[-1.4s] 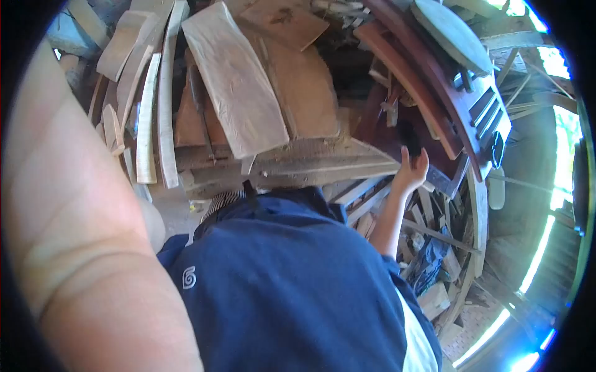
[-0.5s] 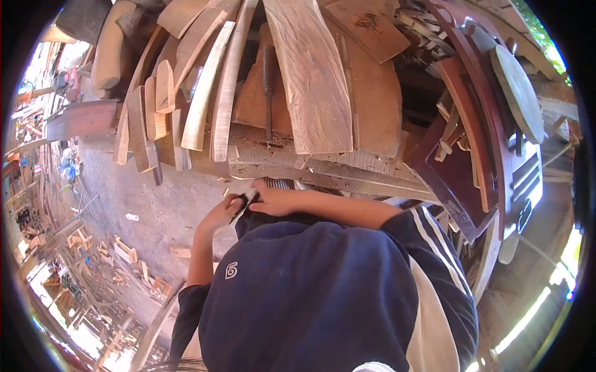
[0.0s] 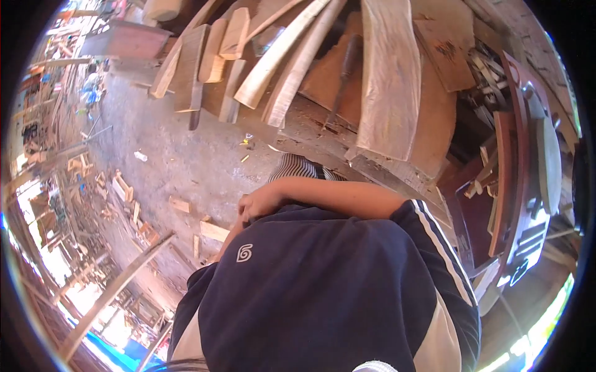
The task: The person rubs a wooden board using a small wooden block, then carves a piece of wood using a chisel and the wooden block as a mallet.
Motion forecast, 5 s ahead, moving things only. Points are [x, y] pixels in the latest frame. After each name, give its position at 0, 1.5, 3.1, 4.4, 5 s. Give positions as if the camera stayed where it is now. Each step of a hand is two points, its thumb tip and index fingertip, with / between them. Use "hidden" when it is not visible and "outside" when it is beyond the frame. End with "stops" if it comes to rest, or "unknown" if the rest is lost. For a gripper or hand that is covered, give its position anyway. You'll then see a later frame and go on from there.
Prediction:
small rounded wooden block: [213, 52] [213, 52] [213, 52] [213, 52] [216, 40]
long wide grained wooden board: [390, 74] [390, 74] [398, 71] [397, 71] [400, 66]
left hand: [255, 200]/[249, 197] [246, 151]/[244, 140] outside [359, 165]/[372, 151] [220, 48]/[203, 50]
right hand: [250, 227]/[248, 223] [227, 179]/[245, 177] [393, 174]/[389, 171] [401, 154]/[410, 137] [318, 154]/[313, 145]

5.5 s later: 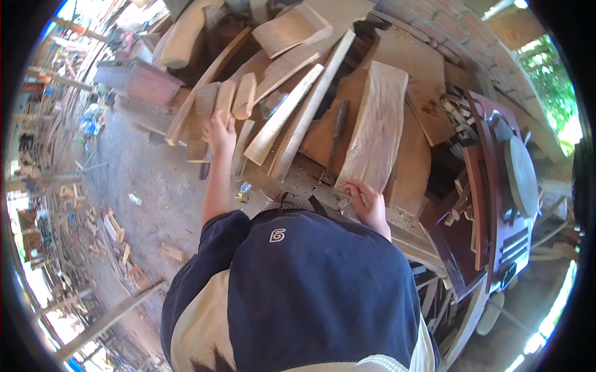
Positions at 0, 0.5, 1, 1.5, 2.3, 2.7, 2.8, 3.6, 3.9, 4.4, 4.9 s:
small rounded wooden block: [224, 102] [380, 142] [393, 141] [392, 115] [382, 155] [404, 79] [405, 83] [404, 63] [384, 154] [397, 63] [385, 146]
left hand: [231, 121]/[221, 111] [364, 167]/[365, 151] [394, 149]/[391, 125] [396, 122]/[396, 98] [385, 166]/[389, 133] [404, 79]/[403, 57] [403, 93]/[402, 69] [408, 72]/[403, 52] [387, 167]/[385, 129] [400, 63]/[389, 45] [390, 158]/[385, 124]
right hand: [353, 187]/[350, 181] [382, 169]/[390, 150] [354, 171]/[376, 150] [359, 142]/[375, 122] [353, 191]/[367, 168] [378, 92]/[390, 81] [376, 105]/[384, 97] [380, 82]/[392, 66] [358, 191]/[369, 167] [382, 82]/[387, 77] [352, 185]/[362, 162]

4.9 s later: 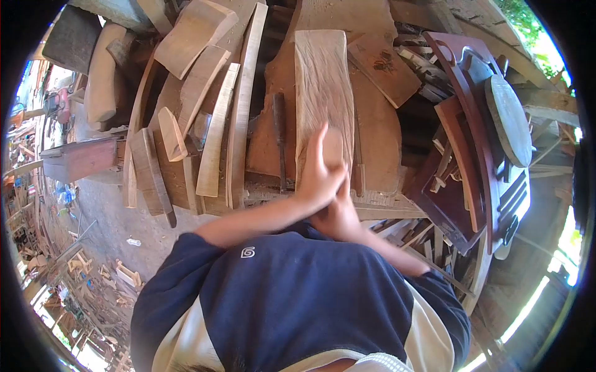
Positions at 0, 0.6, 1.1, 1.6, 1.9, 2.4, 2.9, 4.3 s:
small rounded wooden block: [332, 151] [338, 124] [332, 27] [341, 172] [331, 57] [332, 129] [332, 25] [335, 114]
thin square board with dark stain: [384, 69] [384, 69] [384, 69] [384, 69] [384, 69] [384, 69] [384, 69] [368, 26]
left hand: [345, 159]/[326, 120] [348, 125]/[328, 88] [347, 34]/[324, 11] [358, 178]/[336, 145] [346, 65]/[322, 37] [345, 138]/[329, 103] [342, 32]/[316, 11] [344, 126]/[347, 91]
right hand: [309, 202]/[312, 175] [314, 176]/[320, 139] [316, 64]/[318, 48] [327, 219]/[331, 191] [316, 105]/[314, 81] [310, 184]/[314, 152] [321, 58]/[324, 51] [371, 51]/[371, 51]

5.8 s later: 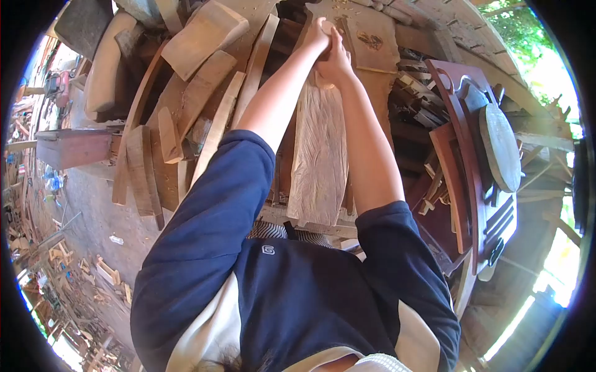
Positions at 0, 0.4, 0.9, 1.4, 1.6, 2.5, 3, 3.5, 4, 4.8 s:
small rounded wooden block: [327, 35] [324, 173] [331, 36] [327, 149] [338, 60] [337, 49] [320, 194] [329, 62] [332, 165] [324, 175]
left hand: [340, 37]/[319, 16] [338, 175]/[322, 141] [347, 38]/[325, 20] [344, 154]/[326, 124] [349, 61]/[334, 42] [355, 48]/[337, 31] [329, 191]/[320, 166] [332, 39]/[331, 33] [327, 153]/[325, 132] [319, 162]/[315, 143]
right hand: [313, 65]/[333, 30] [300, 215]/[327, 179] [319, 65]/[335, 33] [312, 193]/[329, 156] [326, 85]/[345, 55] [319, 72]/[337, 54] [304, 237]/[336, 199] [315, 76]/[331, 59] [334, 184]/[339, 161] [325, 203]/[338, 177]

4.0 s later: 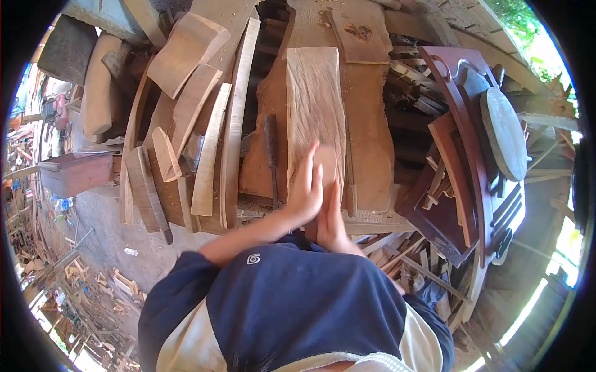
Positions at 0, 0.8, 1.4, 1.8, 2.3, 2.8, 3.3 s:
small rounded wooden block: [325, 172] [317, 183] [319, 111] [322, 151] [322, 110] [323, 77] [326, 192]
left hand: [318, 162]/[315, 139] [310, 171]/[306, 151] [313, 93]/[309, 81] [315, 134]/[311, 113] [315, 92]/[317, 75] [325, 63]/[313, 48] [323, 195]/[314, 169]
right hand: [329, 191]/[332, 167] [321, 211]/[332, 183] [321, 130]/[334, 104] [324, 168]/[334, 143] [324, 123]/[334, 100] [328, 81]/[337, 64] [329, 201]/[341, 177]

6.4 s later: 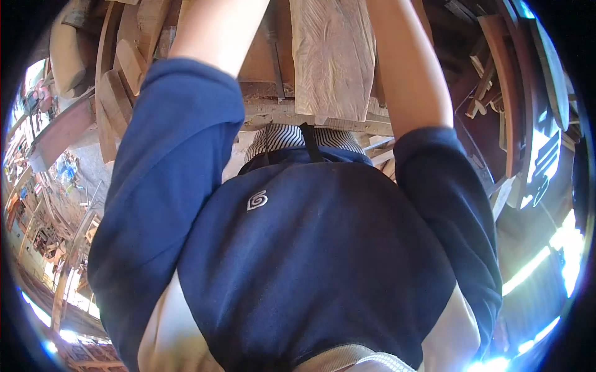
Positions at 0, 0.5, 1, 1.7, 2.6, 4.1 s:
small rounded wooden block: hidden [329, 22] outside hidden outside outside

